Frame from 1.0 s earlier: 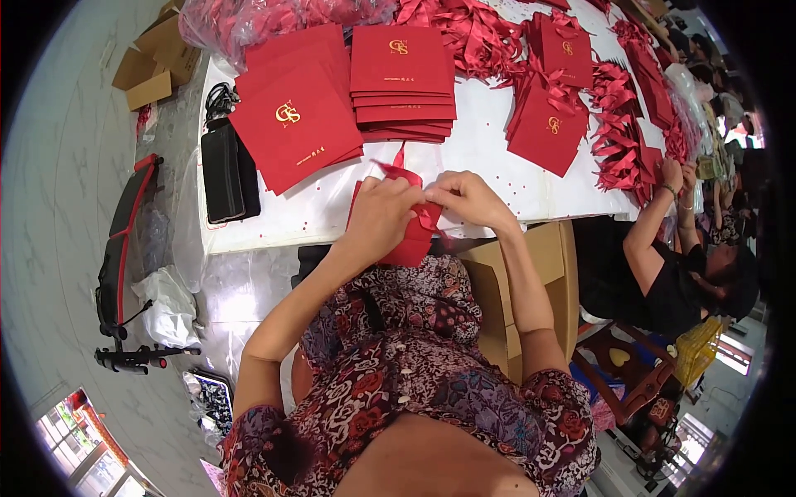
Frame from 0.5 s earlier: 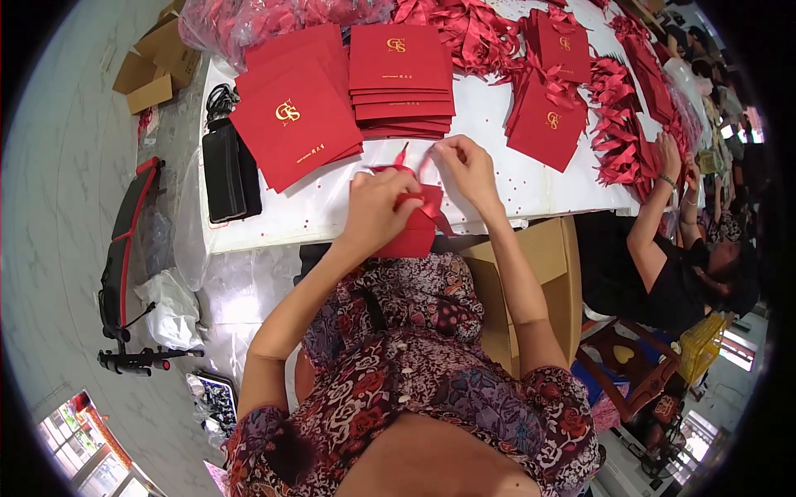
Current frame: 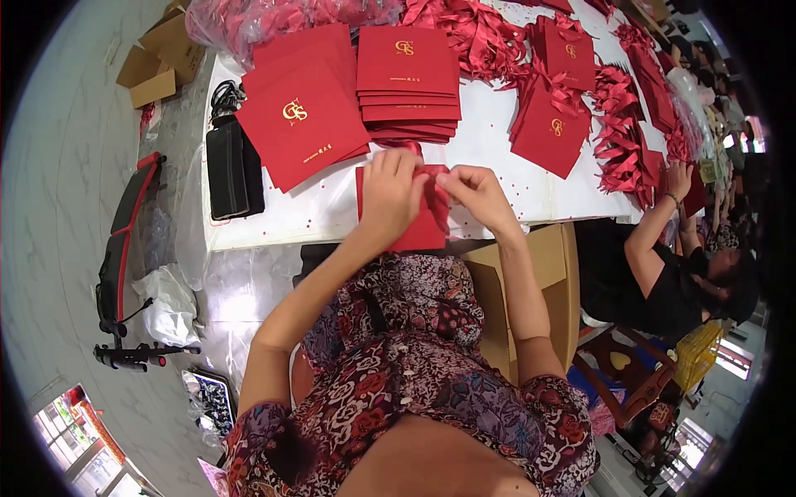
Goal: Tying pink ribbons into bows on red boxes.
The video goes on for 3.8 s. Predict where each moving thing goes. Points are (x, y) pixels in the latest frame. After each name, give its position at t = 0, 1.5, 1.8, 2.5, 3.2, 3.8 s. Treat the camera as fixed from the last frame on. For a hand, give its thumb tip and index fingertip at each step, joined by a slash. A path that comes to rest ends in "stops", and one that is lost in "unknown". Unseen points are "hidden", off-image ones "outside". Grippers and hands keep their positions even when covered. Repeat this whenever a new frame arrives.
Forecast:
small red paper gift bag: (404, 209) (405, 212) (408, 216) (416, 211) (404, 225) (398, 232)
pink satin ribbon: (433, 196) (418, 171) (400, 181) (383, 179) (402, 206) (404, 203)
left hand: (428, 180)/(420, 166) (389, 196)/(382, 168) (385, 193)/(386, 182) (380, 187)/(378, 181) (393, 204)/(391, 197) (384, 193)/(372, 192)
right hand: (437, 184)/(439, 196) (397, 187)/(404, 184) (401, 192)/(410, 191) (384, 192)/(392, 188) (399, 191)/(395, 194) (426, 150)/(427, 154)

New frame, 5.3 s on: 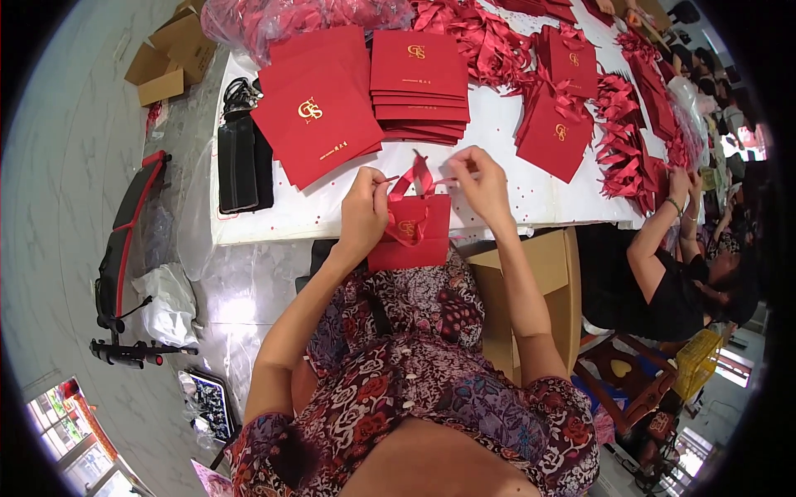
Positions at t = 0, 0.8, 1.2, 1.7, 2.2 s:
pink satin ribbon: (410, 205) (406, 198) (407, 196) (411, 191) (412, 189)
right hand: (446, 163)/(452, 162) (430, 165)/(441, 170) (421, 161)/(439, 171) (436, 161)/(447, 166) (430, 167)/(440, 167)

